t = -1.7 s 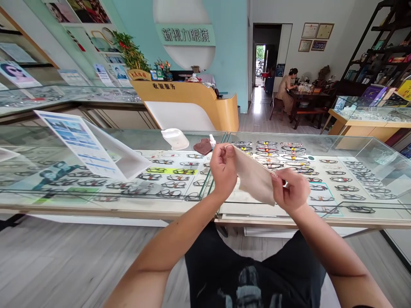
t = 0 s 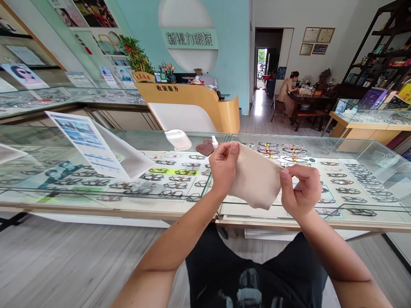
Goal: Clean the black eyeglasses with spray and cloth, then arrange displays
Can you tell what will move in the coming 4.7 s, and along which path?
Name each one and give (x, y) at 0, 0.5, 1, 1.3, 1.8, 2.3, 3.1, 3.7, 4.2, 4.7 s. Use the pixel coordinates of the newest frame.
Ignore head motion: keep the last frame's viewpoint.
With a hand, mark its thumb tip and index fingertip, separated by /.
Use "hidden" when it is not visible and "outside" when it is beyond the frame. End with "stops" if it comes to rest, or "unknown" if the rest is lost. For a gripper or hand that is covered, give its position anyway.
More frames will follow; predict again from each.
beige cleaning cloth: (255, 177) (260, 174) (258, 177) (245, 185) (245, 182) stops
left hand: (239, 140)/(238, 149) (237, 139)/(236, 147) (237, 145)/(234, 153) (238, 154)/(235, 160) (233, 157)/(231, 161) (236, 156)/(232, 160) (225, 201)/(222, 208) (230, 199)/(231, 206) stops
right hand: (283, 171)/(284, 173) (288, 161)/(289, 166) (290, 157)/(293, 163) (259, 158)/(267, 161) (258, 160)/(263, 161) (258, 160)/(262, 160) (228, 203)/(231, 204) (231, 201)/(232, 203) (230, 198)/(231, 202) (230, 202)/(232, 205)

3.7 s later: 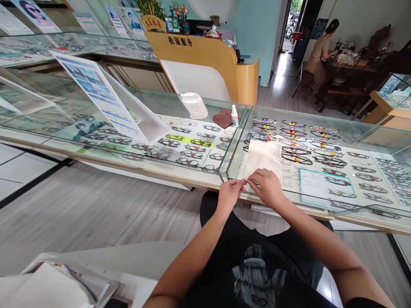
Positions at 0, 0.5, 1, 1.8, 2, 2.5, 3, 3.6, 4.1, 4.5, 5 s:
left hand: (247, 178)/(246, 185) (247, 179)/(244, 187) (243, 178)/(243, 185) (245, 177)/(246, 186) (247, 177)/(246, 186) (246, 177)/(248, 188) (246, 177)/(247, 188) (245, 176)/(247, 187) (244, 177)/(242, 176) (247, 163)/(248, 161) (260, 136)/(254, 135)
right hand: (247, 179)/(247, 181) (246, 176)/(246, 180) (246, 180)/(247, 183) (258, 142)/(257, 143) (256, 140)/(255, 138) (256, 140)/(257, 144) (259, 139)/(256, 139) (258, 138)/(259, 139) (256, 138)/(257, 139) stops

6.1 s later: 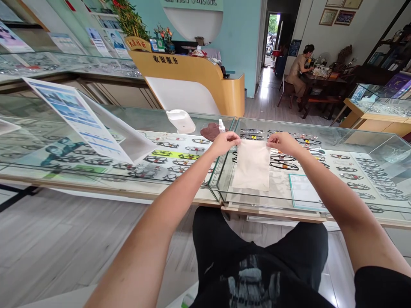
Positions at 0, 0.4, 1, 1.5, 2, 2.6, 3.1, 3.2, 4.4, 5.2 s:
beige cleaning cloth: (252, 166) (251, 171) (251, 169) (250, 178) (250, 179) (251, 181) (250, 179) (250, 176) (251, 181) (251, 181)
left hand: (244, 140)/(238, 142) (238, 149)/(234, 150) (241, 149)/(235, 152) (234, 172)/(233, 174) (234, 177)/(234, 181) (233, 184)/(233, 187) (234, 164)/(232, 168) (235, 163)/(233, 166) (232, 185)/(232, 188) (232, 187)/(232, 189)
right hand: (267, 145)/(269, 147) (266, 154)/(269, 157) (267, 154)/(271, 159) (266, 178)/(267, 180) (268, 179)/(268, 181) (269, 184)/(268, 186) (267, 170)/(268, 172) (268, 169)/(269, 171) (270, 190)/(265, 192) (269, 193)/(267, 193)

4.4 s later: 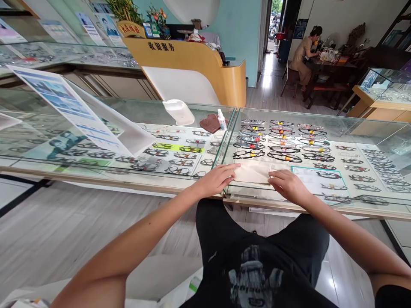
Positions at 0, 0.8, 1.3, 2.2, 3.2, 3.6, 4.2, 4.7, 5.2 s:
beige cleaning cloth: (252, 173) (253, 173) (253, 173) (249, 177) (177, 158) stops
white drawer with wooden front: (274, 204) (274, 204) (274, 204) (274, 204) (274, 204) (271, 205) (271, 206) (269, 213) (268, 219)
left hand: (233, 178)/(234, 180) (233, 179)/(233, 181) (244, 199)/(251, 179) (237, 157)/(234, 161) (167, 146)/(160, 150) unknown
right hand: (272, 182)/(267, 184) (271, 185)/(269, 186) (262, 193)/(258, 181) (268, 162)/(273, 166) (288, 197)/(287, 202) (300, 207)/(301, 210) (301, 207)/(302, 211) (303, 226)/(303, 228) (301, 245)/(301, 247)

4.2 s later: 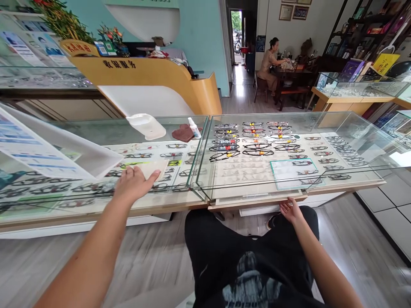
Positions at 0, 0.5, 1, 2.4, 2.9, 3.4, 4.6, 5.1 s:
white drawer with wooden front: (258, 202) (257, 209) (257, 215) stops
black eyeglasses: (286, 147) (286, 147) (286, 147) (288, 149) (291, 150) (285, 206) (289, 182) (290, 181)
left hand: (157, 169)/(133, 166) (146, 175)/(134, 181) (145, 185)/(135, 169) (162, 168)/(154, 161) (162, 167)/(154, 160) unknown
right hand: (286, 196)/(287, 201) (290, 213)/(291, 215) (290, 230)/(291, 232) (288, 148)/(287, 150) (293, 147)/(292, 150) (290, 203)/(290, 210) (292, 182)/(292, 185) (291, 182)/(292, 185)

